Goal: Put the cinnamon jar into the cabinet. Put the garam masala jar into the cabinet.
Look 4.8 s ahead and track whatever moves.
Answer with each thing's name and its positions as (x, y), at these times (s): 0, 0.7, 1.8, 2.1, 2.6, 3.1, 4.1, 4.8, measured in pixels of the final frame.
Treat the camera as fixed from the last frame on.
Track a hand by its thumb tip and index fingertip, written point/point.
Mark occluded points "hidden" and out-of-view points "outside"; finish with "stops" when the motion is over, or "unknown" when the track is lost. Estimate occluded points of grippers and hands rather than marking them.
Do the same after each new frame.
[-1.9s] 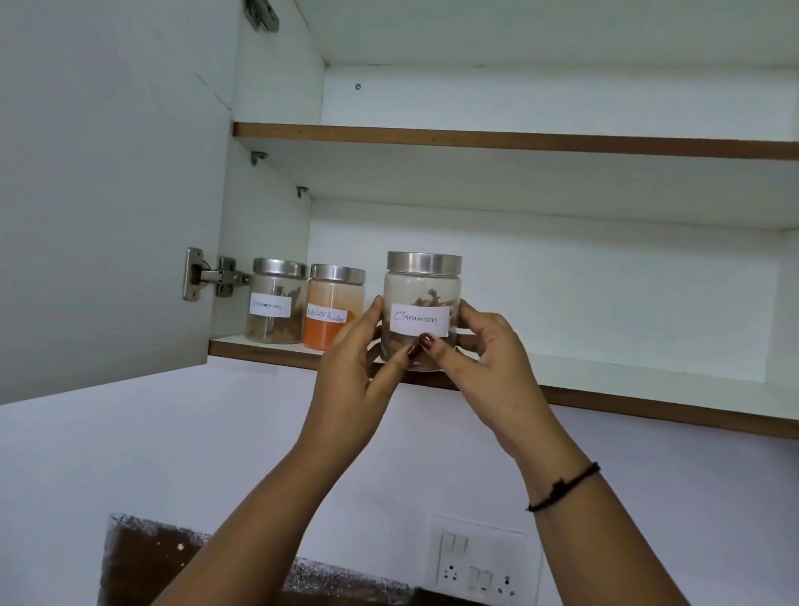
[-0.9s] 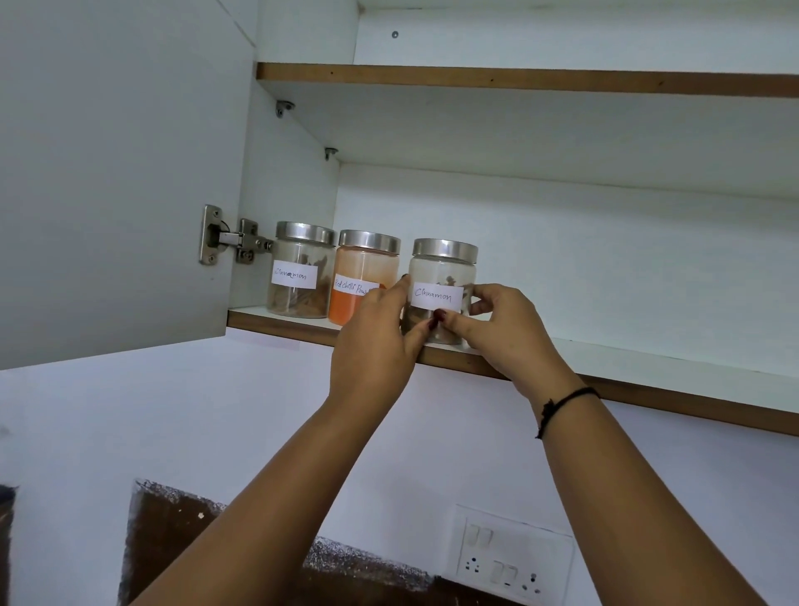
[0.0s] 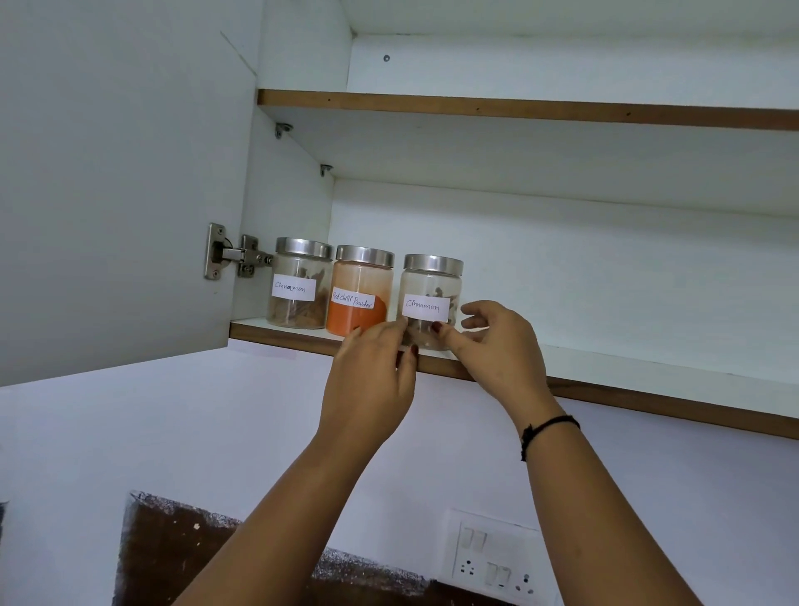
left hand: (410, 344)/(409, 318) (305, 511)/(331, 507) outside outside outside outside (259, 581)/(298, 565) outside/(415, 541)
right hand: (438, 317)/(464, 303) (356, 520)/(344, 521) outside outside outside outside outside/(347, 548) outside/(469, 553)

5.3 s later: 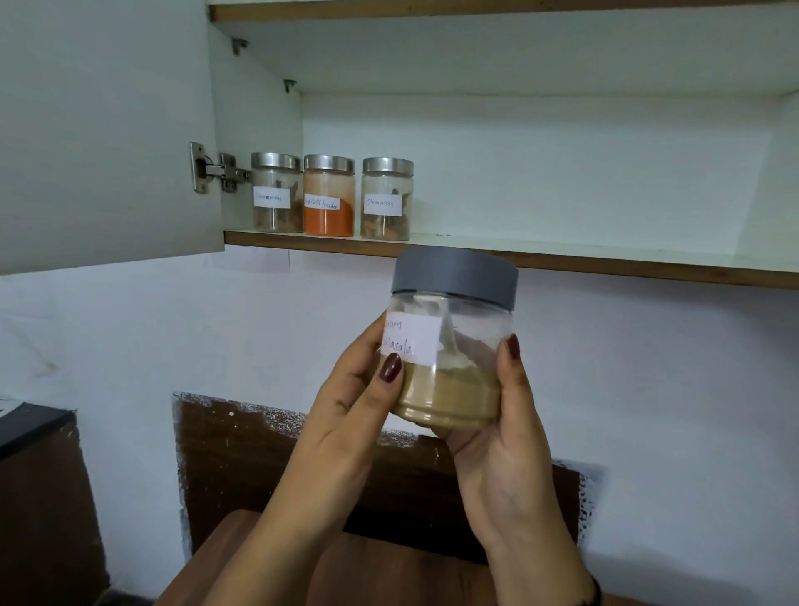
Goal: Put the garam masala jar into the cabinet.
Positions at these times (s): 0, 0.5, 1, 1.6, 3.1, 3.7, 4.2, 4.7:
garam masala jar with grey lid: (449, 337) (432, 324) (467, 284) (460, 199) (442, 205) (443, 215) stops
left hand: (411, 365)/(412, 313) (427, 368)/(391, 284) (471, 311)/(416, 233) (452, 221)/(442, 184) (436, 222)/(424, 207) (435, 241)/(427, 217) (444, 503)/(449, 487) outside
right hand: (508, 346)/(442, 325) (483, 328)/(456, 312) (475, 323)/(490, 277) (463, 214)/(486, 180) (444, 225)/(480, 217) (478, 254)/(479, 259) (478, 480)/(477, 492) outside

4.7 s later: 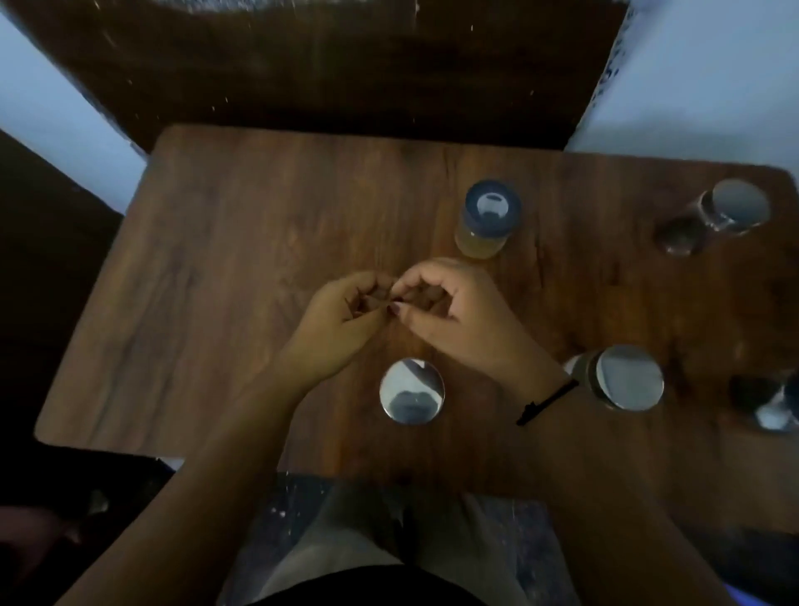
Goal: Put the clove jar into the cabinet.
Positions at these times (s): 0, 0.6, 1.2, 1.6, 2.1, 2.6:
clove jar with silver lid: (412, 390) (407, 390) (327, 156) hidden hidden hidden
left hand: (389, 307)/(407, 299) (370, 367)/(390, 351) (283, 183)/(351, 171) outside unknown
right hand: (396, 308)/(394, 294) (409, 432)/(393, 354) (337, 164)/(362, 65) unknown

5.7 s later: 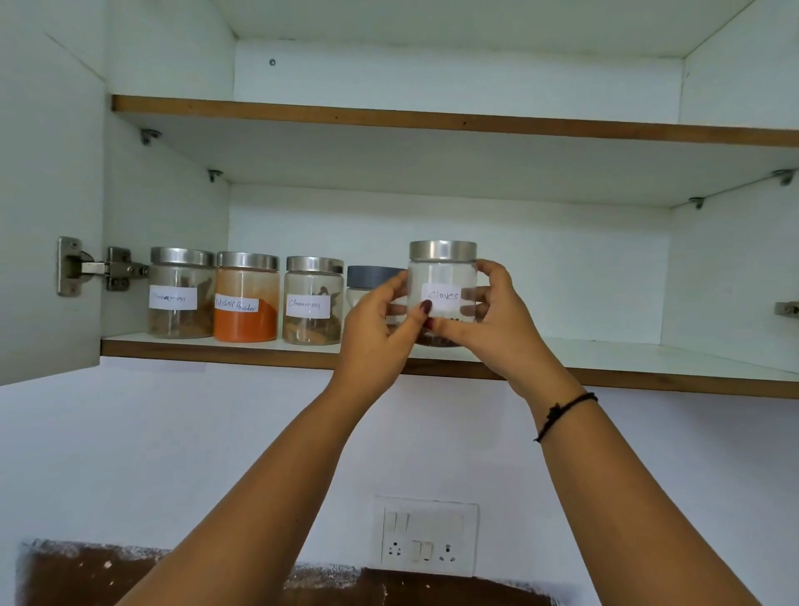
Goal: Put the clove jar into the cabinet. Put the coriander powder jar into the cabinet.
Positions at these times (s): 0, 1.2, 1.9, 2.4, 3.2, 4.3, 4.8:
clove jar with silver lid: (442, 294) (440, 308) stops
right hand: (426, 321)/(470, 257) (426, 332)/(457, 297) (468, 373)/(465, 379) outside outside outside outside

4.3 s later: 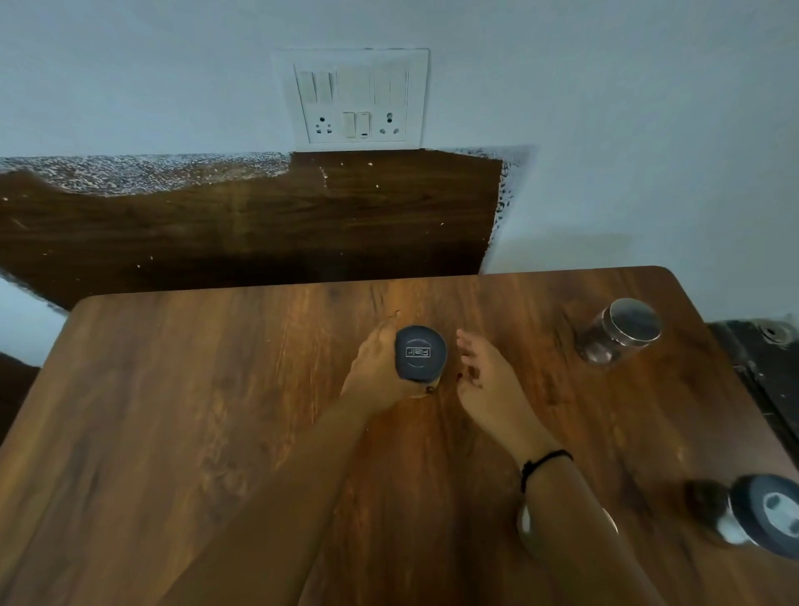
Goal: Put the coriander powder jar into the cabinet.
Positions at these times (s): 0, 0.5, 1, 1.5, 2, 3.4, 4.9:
coriander powder jar with grey lid: (419, 360) (411, 296) (494, 276) hidden hidden hidden hidden
left hand: (432, 390)/(399, 324) (423, 303)/(387, 240) (527, 274)/(467, 91) unknown
right hand: (459, 380)/(457, 330) (491, 333)/(483, 297) (525, 399)/(602, 201) unknown

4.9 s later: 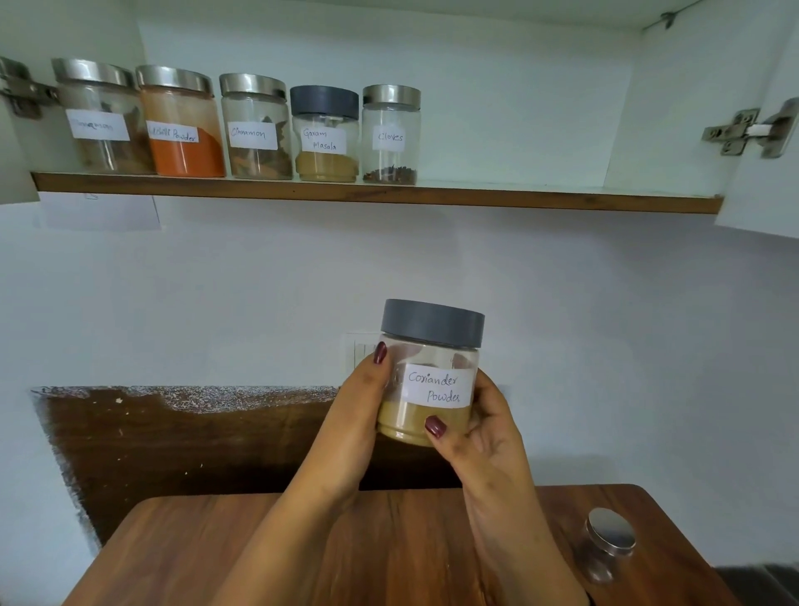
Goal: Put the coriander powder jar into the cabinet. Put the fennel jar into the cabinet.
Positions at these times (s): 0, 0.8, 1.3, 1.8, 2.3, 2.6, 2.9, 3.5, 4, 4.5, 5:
coriander powder jar with grey lid: (428, 372) (458, 255) (470, 151) (466, 147) (455, 149) (449, 147) (447, 148) (445, 147) (442, 156) (442, 156) hidden
left hand: (386, 350)/(439, 346) (415, 231)/(422, 220) (450, 179)/(433, 134) (459, 164)/(439, 135) (448, 169)/(438, 141) (446, 168)/(438, 137) (441, 165)/(434, 142) (439, 173)/(436, 164) (467, 218)/(474, 218) (499, 395)/(516, 409) outside/(550, 588)
right hand: (411, 429)/(446, 366) (451, 290)/(497, 234) (466, 174)/(507, 130) (471, 171)/(491, 140) (454, 167)/(479, 151) (449, 163)/(468, 162) (447, 162)/(470, 163) (458, 162)/(476, 196) (499, 212)/(486, 216) (540, 399)/(527, 395) (611, 604)/(603, 602)

